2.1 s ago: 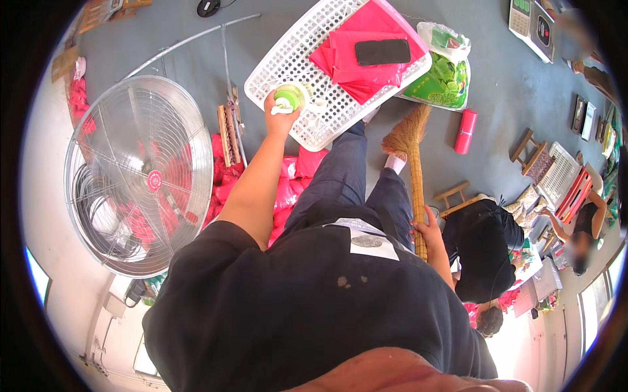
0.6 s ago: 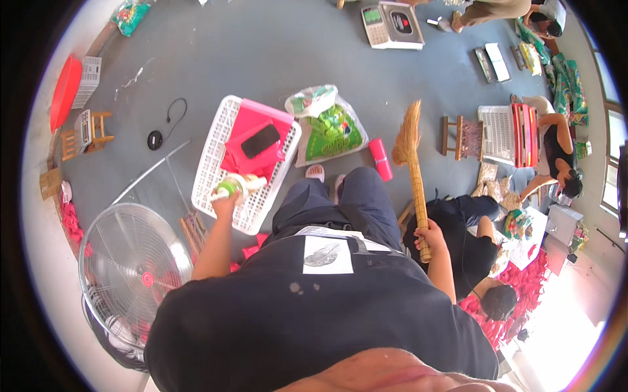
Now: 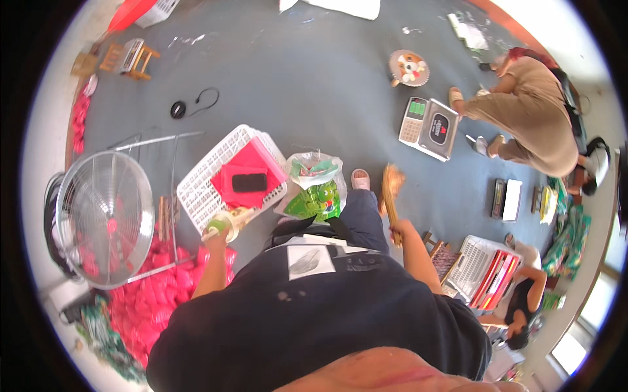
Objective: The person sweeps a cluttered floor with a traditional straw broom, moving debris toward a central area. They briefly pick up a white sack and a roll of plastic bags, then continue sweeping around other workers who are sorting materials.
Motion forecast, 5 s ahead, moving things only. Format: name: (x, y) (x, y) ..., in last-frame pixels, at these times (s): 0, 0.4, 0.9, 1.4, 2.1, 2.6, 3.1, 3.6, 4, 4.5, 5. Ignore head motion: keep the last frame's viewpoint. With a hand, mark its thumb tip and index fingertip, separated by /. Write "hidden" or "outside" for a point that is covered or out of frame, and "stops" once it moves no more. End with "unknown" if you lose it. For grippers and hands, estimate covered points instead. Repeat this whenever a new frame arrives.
straw broom: (391, 201) (378, 93) (295, 86) (265, 19) outside (168, 53) (210, 2) (140, 59) (112, 136) (119, 117) (176, 15)
green water bottle with white handle: (228, 223) (249, 223) (255, 184) (218, 106) (204, 126) (175, 119) (148, 93) (137, 101) (135, 105) (139, 103) (118, 93)
left hand: (228, 226)/(212, 222) (245, 229)/(234, 232) (256, 188)/(241, 202) (224, 106)/(209, 119) (205, 122)/(201, 141) (175, 117)/(170, 134) (146, 89)/(144, 105) (138, 97)/(133, 112) (135, 95)/(131, 111) (137, 95)/(132, 110) (119, 90)/(112, 101)
right hand: (392, 230)/(394, 231) (412, 148)/(418, 141) (341, 75)/(342, 73) (311, 9)/(311, 5) outside (190, 30)/(193, 28) outside (152, 31)/(156, 29) (120, 111)/(123, 110) (127, 100)/(129, 98) (183, 6)/(185, 5)

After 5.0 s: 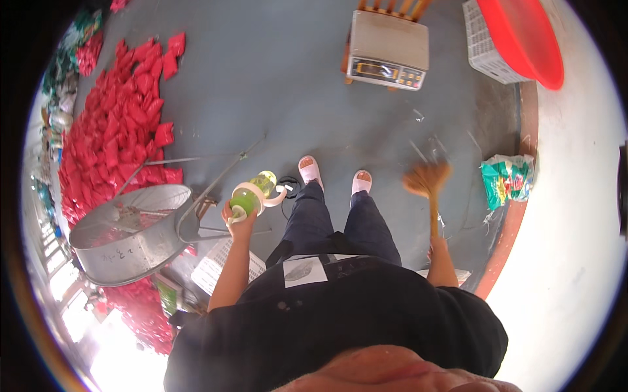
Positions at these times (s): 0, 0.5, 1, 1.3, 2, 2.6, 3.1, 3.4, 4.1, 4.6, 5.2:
straw broom: (433, 199) (455, 184) (450, 149) (483, 158) (497, 106) (470, 231) (445, 156) (464, 249) (512, 213) (511, 223) (492, 293)
green water bottle with white handle: (252, 195) (343, 81) (386, 20) (396, 18) stops
left hand: (254, 214)/(230, 201) (341, 91)/(320, 65) (392, 24)/(372, 8) (400, 24)/(382, 3) (383, 35)/(359, 8) (384, 110)/(369, 102) (326, 147)/(321, 143) (380, 184)/(375, 179) (456, 167)/(448, 163) (492, 183)/(487, 179) (517, 229)/(512, 224)
right hand: (431, 236)/(431, 242) (445, 230)/(443, 234) (454, 193)/(452, 199) (479, 196)/(479, 204) (498, 139)/(495, 145) (456, 253)/(451, 256) (447, 199)/(445, 200) (450, 276)/(448, 278) (498, 251)/(499, 250) (498, 254)/(496, 254) (476, 310)/(473, 310)

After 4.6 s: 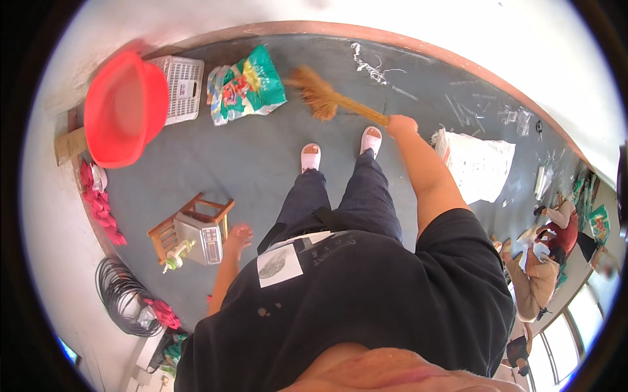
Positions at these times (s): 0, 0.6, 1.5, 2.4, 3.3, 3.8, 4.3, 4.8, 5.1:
straw broom: (341, 101) (477, 113) (453, 193) (399, 242) (450, 223) (512, 220) (480, 233) (461, 204) (523, 199)
white woven sack: (476, 167) (476, 167) (476, 167) (476, 167) (488, 185) (533, 165) (442, 156) (304, 175) (315, 187)
left hand: (247, 231)/(248, 228) (304, 172)/(302, 172) (347, 84)/(342, 86) (438, 147)/(451, 128) (489, 164)/(489, 161) (551, 161)/(553, 157) (430, 223)/(424, 210) (316, 275)/(308, 273) (352, 261)/(339, 256)
right hand: (390, 129)/(394, 124) (485, 163)/(485, 164) (379, 255)/(385, 253) (386, 251)/(381, 248) (445, 229)/(441, 229) (501, 228)/(500, 224) (472, 263)/(472, 252) (468, 227)/(465, 218) (516, 217)/(516, 211)

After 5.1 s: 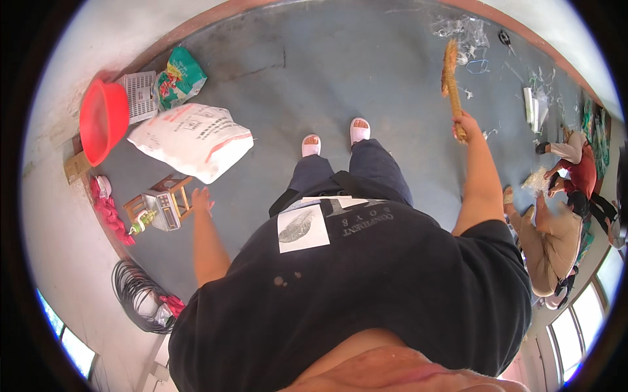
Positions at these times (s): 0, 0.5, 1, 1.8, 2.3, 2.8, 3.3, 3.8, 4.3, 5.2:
straw broom: (453, 90) (362, 55) (454, 32) (514, 44) (491, 42) (521, 86) (425, 149) (430, 153) (515, 104) (509, 148)
crumpled clear plastic scraps: (463, 34) (463, 34) (463, 34) (519, 39) (547, 73) (526, 91) (514, 101) stops
left hand: (205, 190)/(201, 188) (257, 185)/(257, 182) (267, 106)/(269, 108) (368, 33)/(362, 37) (379, 18)/(372, 21) outside outside (421, 11)/(419, 10) unknown
right hand: (451, 119)/(452, 112) (386, 88)/(384, 76) (457, 60)/(455, 56) (521, 64)/(517, 65) (502, 71)/(496, 67) (514, 103)/(514, 103) (402, 143)/(400, 145) (424, 135)/(419, 135) (499, 100)/(497, 100) (494, 147)/(492, 145)

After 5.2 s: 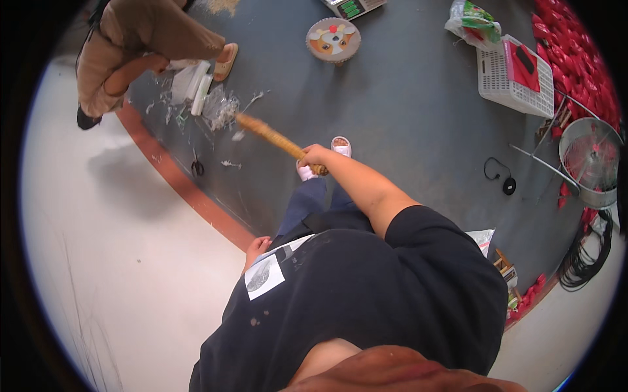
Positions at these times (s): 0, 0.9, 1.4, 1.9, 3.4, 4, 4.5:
straw broom: (280, 141) (447, 93) (455, 2) (443, 8) (372, 30) (274, 36) (217, 73)
left hand: (267, 241)/(269, 239) (251, 62)/(251, 63) (302, 54)/(301, 57) (290, 78)/(289, 82) (285, 161)/(287, 163) (261, 212)/(265, 211) (267, 198)/(272, 197)
right hand: (304, 166)/(302, 157) (433, 108)/(434, 107) (460, 24)/(460, 21) (470, 35)/(465, 31) (389, 51)/(387, 48) (289, 43)/(292, 44) (240, 64)/(244, 59)

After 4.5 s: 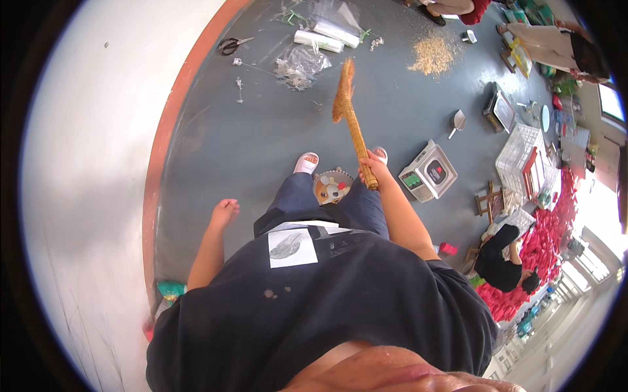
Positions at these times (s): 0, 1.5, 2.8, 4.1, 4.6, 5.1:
straw broom: (353, 122) (309, 72) (302, 65) (298, 70) (298, 65) (307, 15)
flat clear plastic bags: (336, 17) (336, 17) (331, 91) (334, 102) (301, 101) (269, 54)
rolls of plastic bags: (327, 38) (327, 38) (329, 41) (314, 57) (366, 56) (460, 126)
left hand: (234, 201)/(236, 202) (326, 77)/(328, 82) (324, 67)/(327, 74) (330, 74)/(332, 81) (305, 74)/(310, 80) (300, 16)/(304, 27)
right hand: (363, 160)/(365, 151) (369, 46)/(367, 44) (336, 38)/(339, 32) (325, 57)/(324, 52) (368, 55)/(377, 57) (471, 135)/(468, 137)

